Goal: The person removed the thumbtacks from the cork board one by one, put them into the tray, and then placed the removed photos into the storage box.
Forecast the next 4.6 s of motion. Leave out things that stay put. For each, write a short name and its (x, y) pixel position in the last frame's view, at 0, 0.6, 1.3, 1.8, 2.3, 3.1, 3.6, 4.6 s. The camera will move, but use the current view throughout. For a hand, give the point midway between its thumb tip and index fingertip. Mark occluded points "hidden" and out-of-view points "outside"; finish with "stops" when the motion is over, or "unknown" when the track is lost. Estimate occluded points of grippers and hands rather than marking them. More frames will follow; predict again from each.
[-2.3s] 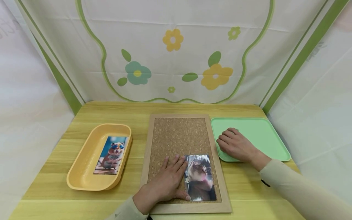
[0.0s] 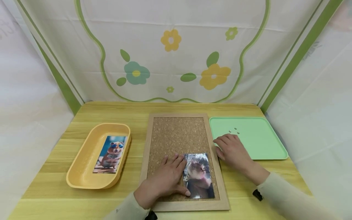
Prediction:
glossy purple-brown animal photo: (199, 176) (199, 176) (199, 176) (199, 176) (199, 176) (199, 176) (199, 175) (182, 152)
left hand: (189, 178) (188, 174) (187, 173) (183, 154) (186, 148) (188, 157) (192, 168) (172, 144)
right hand: (216, 146) (203, 164) (202, 168) (201, 168) (201, 168) (201, 168) stops

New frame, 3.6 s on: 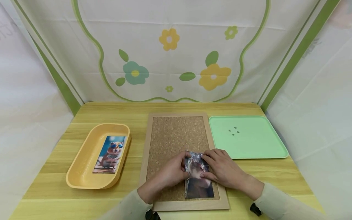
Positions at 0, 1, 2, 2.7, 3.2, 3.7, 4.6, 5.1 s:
glossy purple-brown animal photo: (199, 175) (182, 152) (167, 140) (135, 137) (108, 138) (104, 150) (109, 153) (110, 155)
left hand: (191, 168) (171, 144) (156, 131) (125, 127) (99, 127) (97, 138) (104, 142) (100, 143)

